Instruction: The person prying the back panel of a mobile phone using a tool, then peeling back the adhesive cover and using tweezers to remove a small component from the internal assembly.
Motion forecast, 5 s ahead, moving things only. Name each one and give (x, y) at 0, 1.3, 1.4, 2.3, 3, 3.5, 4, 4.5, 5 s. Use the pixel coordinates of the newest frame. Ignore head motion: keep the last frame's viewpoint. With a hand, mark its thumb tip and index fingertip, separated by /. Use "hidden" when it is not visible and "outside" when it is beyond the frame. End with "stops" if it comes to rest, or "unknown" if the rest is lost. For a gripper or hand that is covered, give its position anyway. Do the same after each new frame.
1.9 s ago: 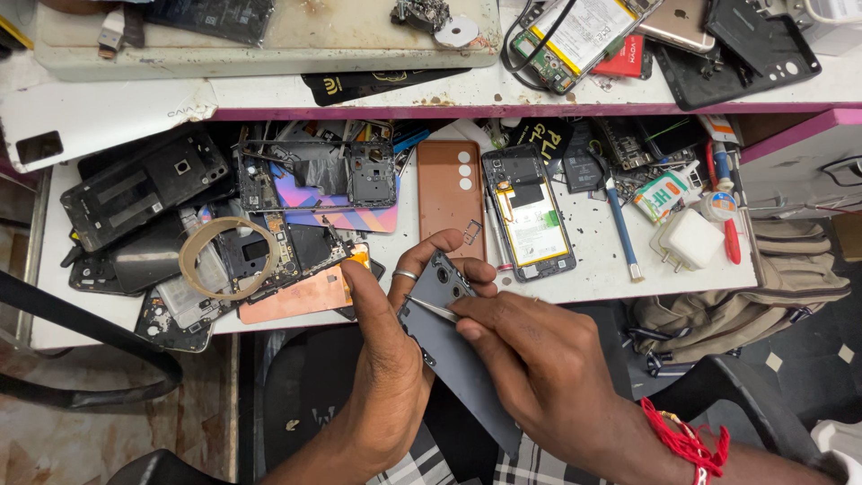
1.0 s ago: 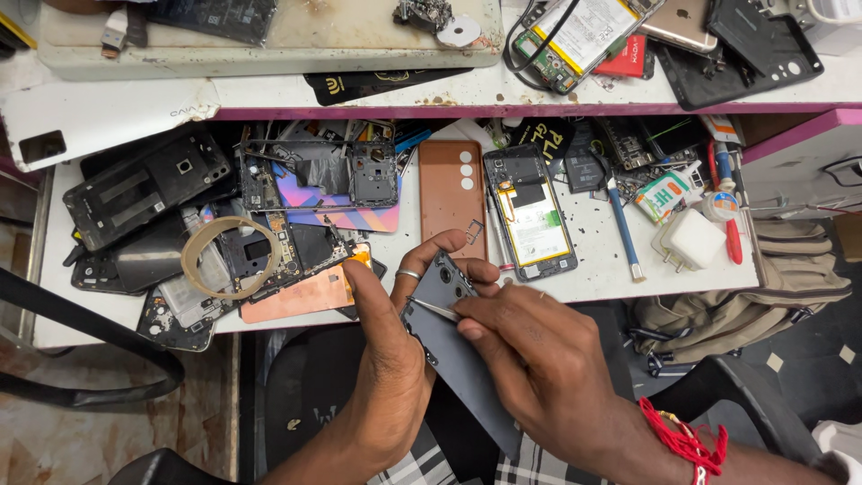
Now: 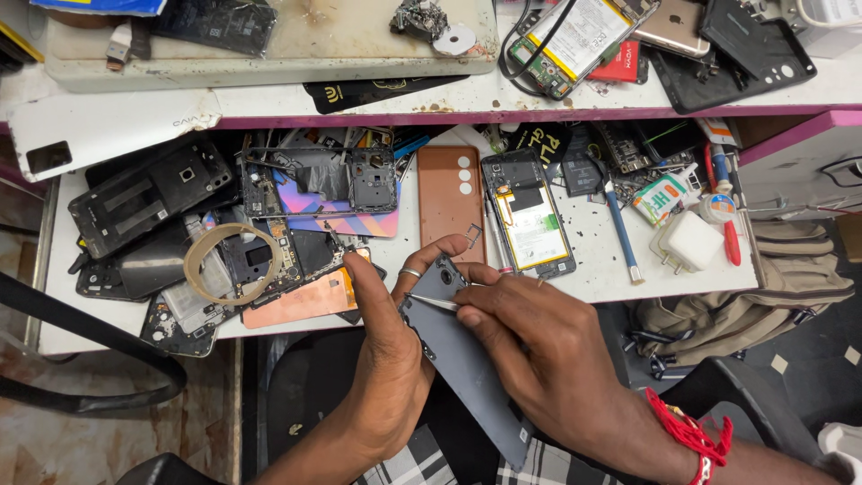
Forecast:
grey phone back panel: (465, 364) (459, 363) (456, 364) (462, 363) (456, 351) stops
metal tweezers: (439, 303) (456, 318) (446, 315) (433, 302) (430, 305) (425, 305) (427, 306) (429, 313) (450, 324)
left hand: (339, 263)/(466, 247) (343, 255)/(473, 245) (340, 252)/(472, 245) (339, 254)/(457, 250) (337, 256)/(454, 241) (331, 256)/(449, 241) (321, 262)/(453, 240) (320, 260)/(456, 238) (325, 264)/(465, 242)
right hand: (465, 318)/(464, 300) (452, 340)/(463, 311) (455, 335)/(460, 312) (458, 320)/(459, 304) (461, 319)/(451, 297) (455, 325)/(445, 297) (462, 331)/(454, 309) (452, 333)/(450, 312) (449, 346)/(450, 318)

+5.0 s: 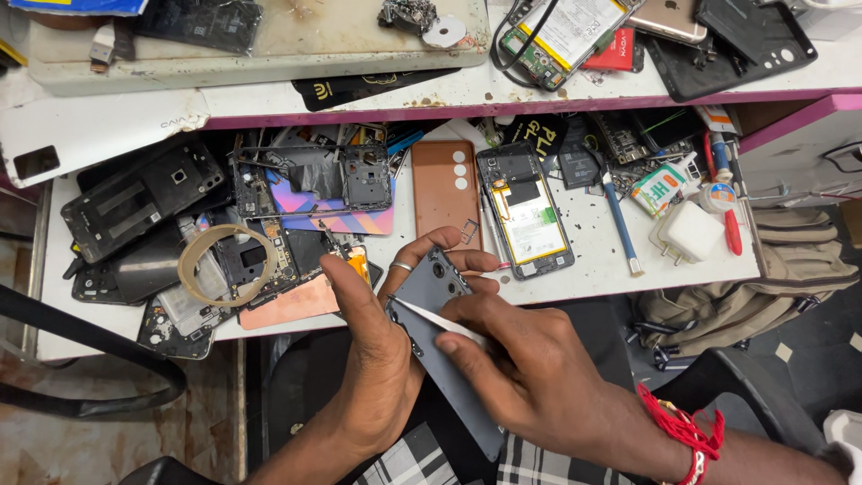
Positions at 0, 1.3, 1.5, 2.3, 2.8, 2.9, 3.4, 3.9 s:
grey phone back panel: (448, 354) (455, 365) (456, 369) (457, 389) (441, 402) (438, 403) (426, 406) (423, 410)
metal tweezers: (447, 323) (449, 327) (426, 314) (436, 311) (441, 317) (443, 318) (452, 310) (445, 310)
left hand: (318, 265)/(461, 240) (320, 263)/(467, 247) (323, 261)/(469, 252) (325, 263)/(500, 286) (334, 268)/(507, 294) (337, 268)/(506, 296) (330, 262)/(499, 291) (328, 260)/(498, 300)
right hand: (447, 345)/(447, 316) (447, 357)/(450, 314) (451, 333)/(454, 312) (458, 324)/(461, 297) (482, 336)/(466, 306) (482, 338)/(471, 307) (470, 326)/(473, 296) (487, 327)/(461, 297)

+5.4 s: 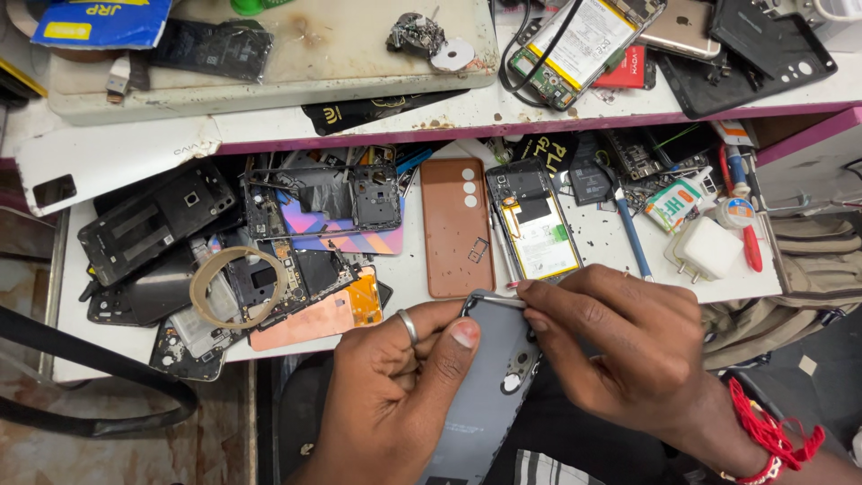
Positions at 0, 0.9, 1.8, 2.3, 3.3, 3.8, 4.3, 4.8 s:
grey phone back panel: (480, 395) (476, 394) (464, 387) (463, 387) (483, 380) (492, 385) (512, 407) (521, 403)
metal tweezers: (505, 300) (513, 302) (494, 307) (500, 299) (531, 298) (526, 315) (548, 273) (558, 269)
left hand: (468, 331)/(487, 315) (484, 349)/(477, 308) (452, 323)/(437, 301) (464, 323)/(455, 291) (473, 331)/(466, 301) (469, 333)/(460, 310) (470, 343)/(488, 306) (476, 368)/(493, 307)
right hand: (533, 305)/(529, 284) (539, 314)/(536, 290) (519, 325)/(516, 308) (522, 300)/(510, 322) (522, 327)/(492, 308) (517, 341)/(490, 326) (547, 317)/(514, 315) (557, 312)/(523, 314)

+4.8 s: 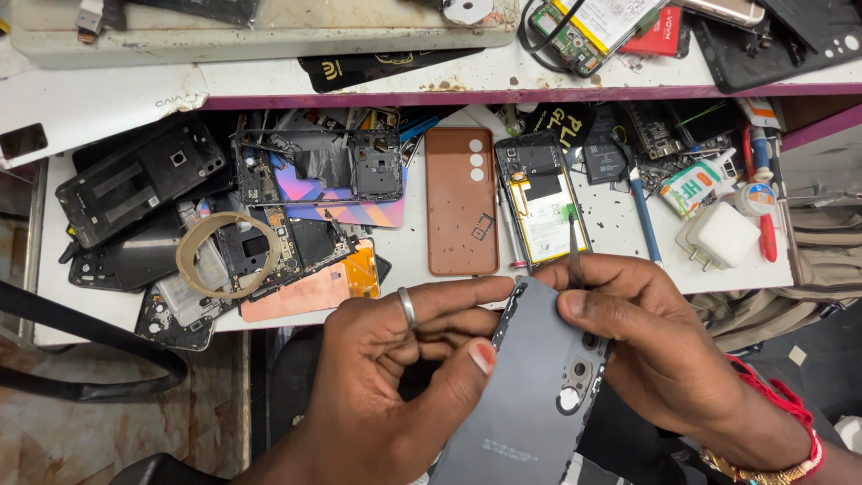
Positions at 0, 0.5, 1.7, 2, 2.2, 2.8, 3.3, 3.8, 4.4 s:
grey phone back panel: (525, 397) (521, 397) (477, 362) (477, 360) (485, 353) (475, 345) (471, 346) (478, 350) (470, 367)
metal tweezers: (574, 253) (563, 257) (533, 250) (531, 257) (553, 252) (535, 251) (530, 254) (532, 256) (514, 250)
left hand: (480, 360)/(500, 293) (482, 359)/(501, 301) (454, 312)/(463, 278) (458, 312)/(461, 283) (462, 324)/(462, 299) (453, 309)/(456, 311) (448, 307)/(444, 326) (431, 300)/(447, 313) (473, 320)/(460, 269)
right hand: (570, 300)/(530, 300) (566, 302)/(526, 304) (528, 288)/(487, 289) (524, 294)/(487, 297) (546, 282)/(508, 286) (527, 286)/(497, 289) (523, 294)/(493, 299) (534, 294)/(501, 296) (544, 269)/(535, 238)

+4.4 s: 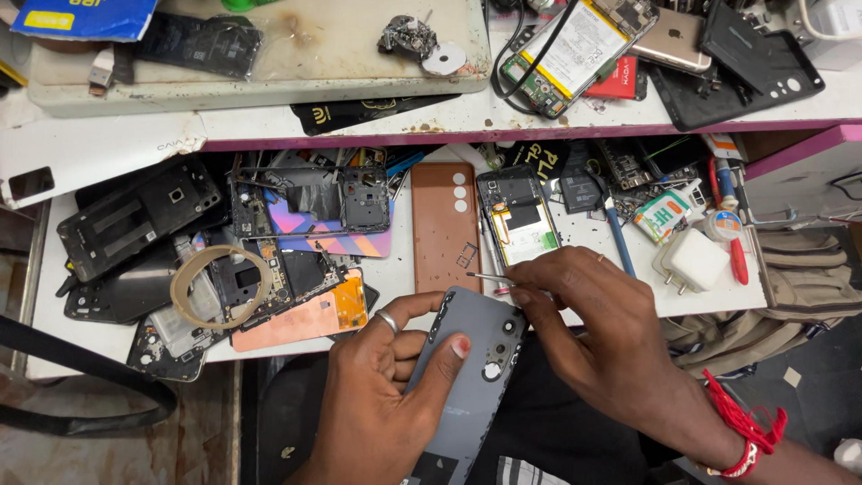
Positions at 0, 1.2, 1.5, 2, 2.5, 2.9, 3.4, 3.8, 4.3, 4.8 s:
grey phone back panel: (461, 388) (456, 406) stops
metal tweezers: (497, 279) (464, 304) (465, 302) (462, 307) (473, 315) (467, 316) (464, 308) (473, 313) (475, 303) (499, 313)
left hand: (462, 343)/(450, 297) (458, 339)/(455, 310) (459, 339)/(454, 310) (455, 337)/(448, 314) (459, 343)/(455, 318) (459, 340)/(458, 314) (456, 333)/(449, 303) (458, 337)/(454, 312) (456, 333)/(451, 305) (453, 334)/(450, 303)
right hand: (525, 296)/(515, 267) (514, 324)/(488, 300) (519, 322)/(488, 291) (518, 335)/(483, 295) (497, 336)/(496, 315) (495, 330)/(496, 313) (491, 329)/(487, 298) (497, 327)/(501, 316) (507, 312)/(499, 289) (501, 334)/(508, 304)

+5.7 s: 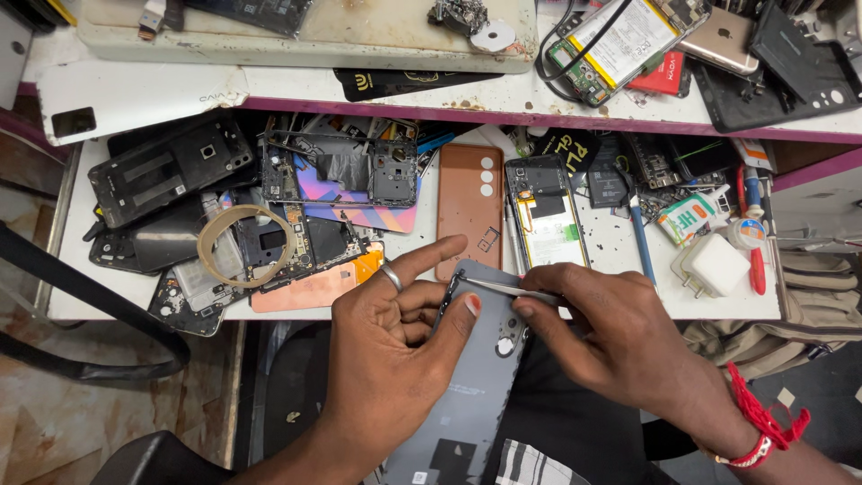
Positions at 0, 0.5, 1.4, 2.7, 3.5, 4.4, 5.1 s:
grey phone back panel: (466, 379) (472, 384) (466, 375) (474, 318) (478, 334) (469, 311) (513, 327)
metal tweezers: (517, 291) (500, 294) (516, 285) (548, 286) (562, 287) (568, 273) hidden
small black strip: hidden hidden hidden hidden hidden (460, 271) (455, 340)
left hand: (474, 305)/(465, 240) (479, 317)/(474, 259) (475, 305)/(457, 270) (474, 317)/(485, 306) (481, 332)/(486, 330) (462, 298)/(454, 288) (471, 351)/(447, 379)
right hand: (524, 310)/(529, 286) (532, 292)/(528, 281) (532, 293)/(540, 282) (554, 298)/(557, 285) (557, 301)/(556, 299) (559, 288)/(563, 275) (614, 340)/(625, 336)

